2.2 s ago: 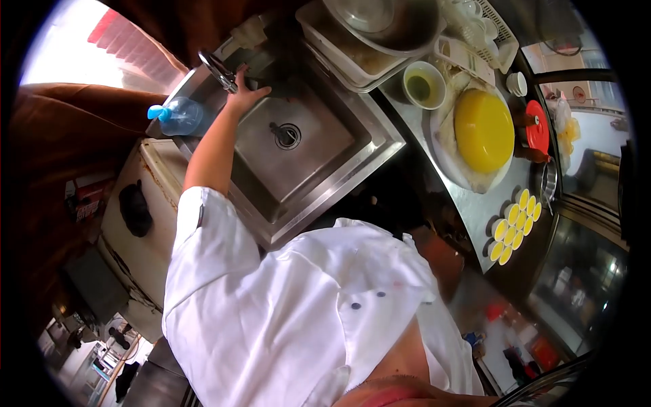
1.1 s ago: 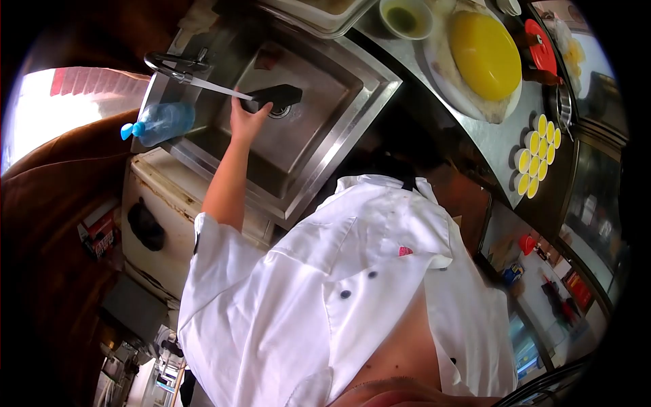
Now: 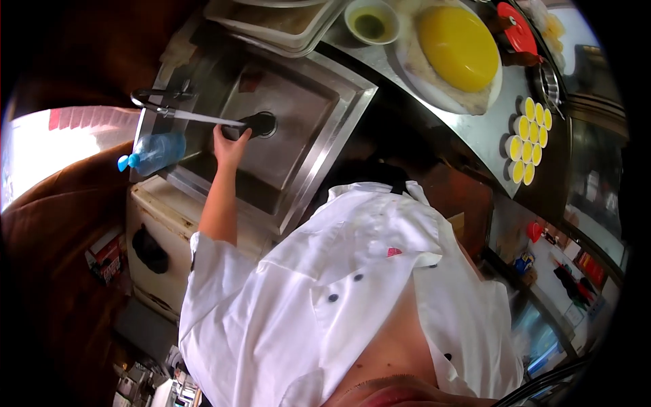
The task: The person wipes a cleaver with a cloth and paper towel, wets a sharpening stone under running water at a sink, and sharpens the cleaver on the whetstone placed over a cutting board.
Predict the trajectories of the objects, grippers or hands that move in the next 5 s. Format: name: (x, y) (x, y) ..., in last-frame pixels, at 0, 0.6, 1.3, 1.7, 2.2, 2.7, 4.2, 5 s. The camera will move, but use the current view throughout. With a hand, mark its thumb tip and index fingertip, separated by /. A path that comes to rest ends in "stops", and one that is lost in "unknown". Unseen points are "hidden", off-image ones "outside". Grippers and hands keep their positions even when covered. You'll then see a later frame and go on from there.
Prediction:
dark rectangular whetstone: (249, 126) (256, 128) (247, 126) (218, 100) (219, 96) (241, 136) (262, 149) (497, 252)
left hand: (249, 130)/(222, 123) (257, 134)/(233, 122) (247, 129)/(225, 111) (216, 99)/(188, 79) (211, 95)/(186, 87) (214, 161)/(217, 156) (279, 184)/(250, 169) (482, 263)/(495, 251)
right hand: (441, 222)/(436, 223) (441, 218)/(437, 219) (440, 214)/(436, 215) (439, 214)/(435, 215) (439, 218)/(435, 219) (440, 211)/(437, 212) (419, 255)/(416, 255) (410, 310)/(407, 311)

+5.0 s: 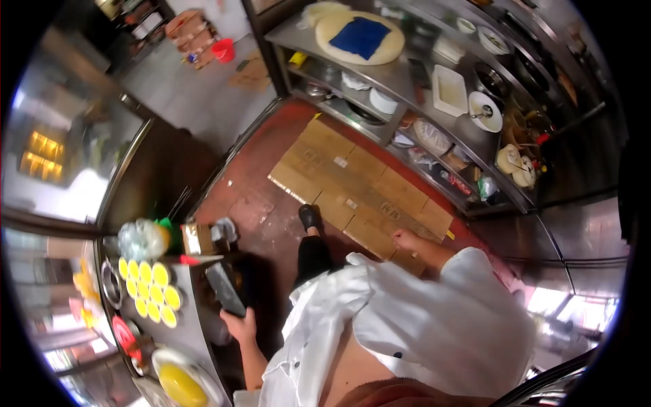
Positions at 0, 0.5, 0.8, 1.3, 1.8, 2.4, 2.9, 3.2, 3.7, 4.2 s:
dark rectangular whetstone: (226, 289) (311, 69) (356, 35) (363, 32) stops
cleaver with wooden handle: (420, 77) (420, 77) (420, 77) (419, 77) (417, 81) (409, 60) (409, 54) (379, 32) (363, 54) (370, 46)
left hand: (249, 310)/(225, 307) (309, 83)/(297, 73) (357, 39)/(342, 35) (363, 35)/(352, 26) outside (334, 45)/(341, 37) (337, 33)/(339, 39) (341, 9)/(342, 20) (351, 30)/(344, 40) (358, 24)/(350, 34)
right hand: (392, 236)/(394, 242) (405, 228)/(406, 231) (409, 168)/(412, 170) (419, 88)/(424, 81) (403, 89)/(417, 81) (392, 60)/(401, 62) (401, 52)/(408, 55) (387, 37)/(392, 31) (368, 51)/(380, 48) (376, 41)/(388, 39)

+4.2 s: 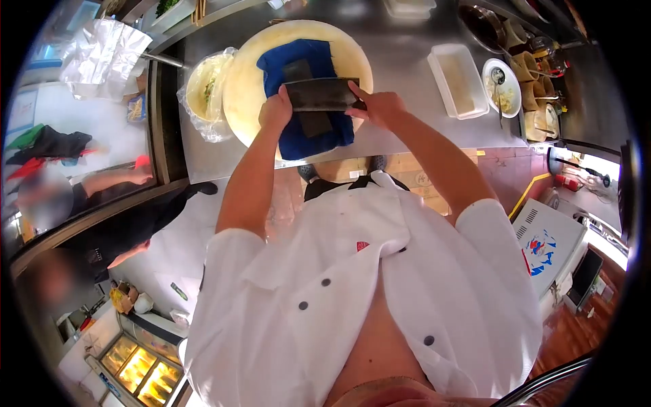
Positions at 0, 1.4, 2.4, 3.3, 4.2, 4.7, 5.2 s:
cleaver with wooden handle: (322, 95) (326, 113) (299, 115) (298, 142) stops
left hand: (285, 89)/(285, 107) (287, 107)/(288, 123) (261, 122)/(269, 135) (260, 144)/(266, 152) stops
right hand: (351, 118)/(354, 88) (354, 135)/(358, 102) (329, 123)/(321, 93) (326, 141)/(315, 112) (325, 144)/(316, 114) (324, 139)/(315, 110) (324, 140)/(315, 108)

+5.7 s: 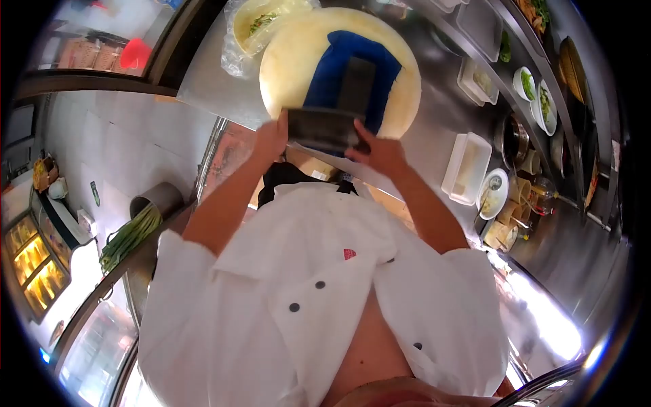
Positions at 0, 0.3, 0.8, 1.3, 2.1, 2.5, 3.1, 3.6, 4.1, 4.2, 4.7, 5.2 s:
cleaver with wooden handle: (322, 128) (332, 79) (329, 79) (329, 81) (323, 132) (321, 132) (323, 131) (330, 131) (344, 129) (354, 104) (366, 103) (372, 105)
left hand: (286, 105)/(281, 120) (294, 66)/(288, 84) (292, 68)/(287, 84) (290, 65)/(284, 84) (287, 104)/(280, 117) (286, 109)/(280, 115) (288, 103)/(281, 113) (298, 103)/(290, 111) (312, 96)/(303, 107) (322, 75)/(310, 91) (340, 74)/(321, 90) (351, 75)/(332, 89)
right hand: (349, 150)/(357, 118) (354, 109)/(363, 79) (352, 112)/(361, 83) (349, 112)/(360, 83) (347, 153)/(357, 120) (345, 157)/(356, 123) (348, 155)/(358, 121) (354, 162)/(366, 129) (362, 159)/(377, 129) (370, 137)/(386, 109) (379, 141)/(395, 117) (380, 145)/(398, 123)

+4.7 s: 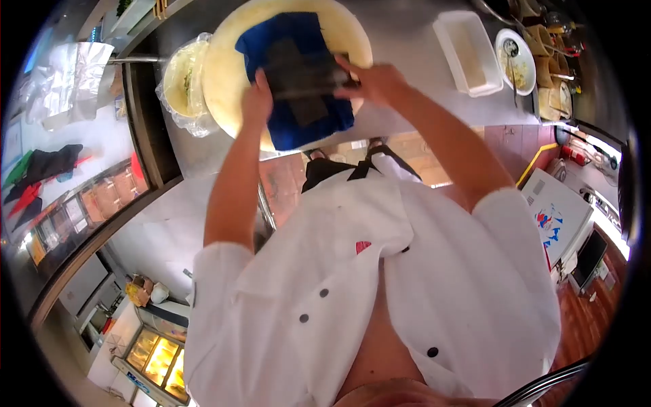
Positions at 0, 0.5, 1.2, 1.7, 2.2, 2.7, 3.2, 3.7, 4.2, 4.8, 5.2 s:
cleaver with wooden handle: (305, 75) (311, 72) (331, 109) (331, 108) (335, 118) (334, 122) (334, 123) (332, 123) (319, 120) (311, 131) (295, 115)
left hand: (261, 74)/(267, 94) (269, 67)/(274, 87) (285, 94)/(288, 112) (284, 92)/(285, 108) (288, 102)/(288, 114) (289, 106)/(289, 119) (288, 110)/(290, 121) (287, 112)/(290, 120) (274, 114)/(279, 125) (268, 137)/(275, 143) (253, 122)/(261, 128)
right hand: (341, 100)/(343, 63) (347, 102)/(351, 66) (364, 135)/(367, 97) (362, 130)/(366, 91) (366, 142)/(369, 103) (367, 143)/(370, 105) (367, 145)/(369, 105) (366, 141)/(365, 102) (357, 133)/(348, 93) (347, 141)/(334, 101) (330, 125)/(315, 88)

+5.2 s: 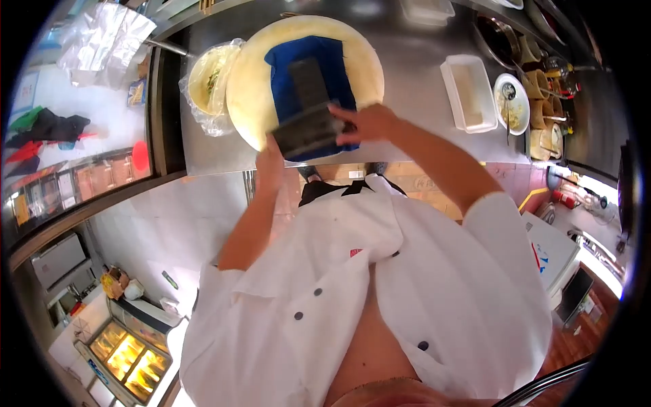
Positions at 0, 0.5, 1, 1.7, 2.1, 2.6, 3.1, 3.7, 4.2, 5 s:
cleaver with wooden handle: (309, 129) (300, 134) (296, 132) (296, 134) (300, 146) (299, 144) (305, 143) (310, 123) (321, 119) (336, 119)
left hand: (269, 129)/(274, 137) (262, 137)/(270, 146) (259, 137)/(266, 147) (262, 142)/(269, 151) (261, 148)/(264, 149) (261, 144)/(266, 150) (268, 144)/(269, 149) (273, 122)/(273, 131) (282, 109)/(283, 125) (298, 101)/(299, 120)
right hand: (341, 142)/(332, 107) (333, 143)/(322, 109) (330, 138)/(317, 104) (329, 141)/(317, 108) (333, 151)/(322, 117) (330, 149)/(321, 113) (335, 153)/(326, 117) (338, 140)/(336, 104) (349, 140)/(351, 104) (363, 142)/(369, 108)

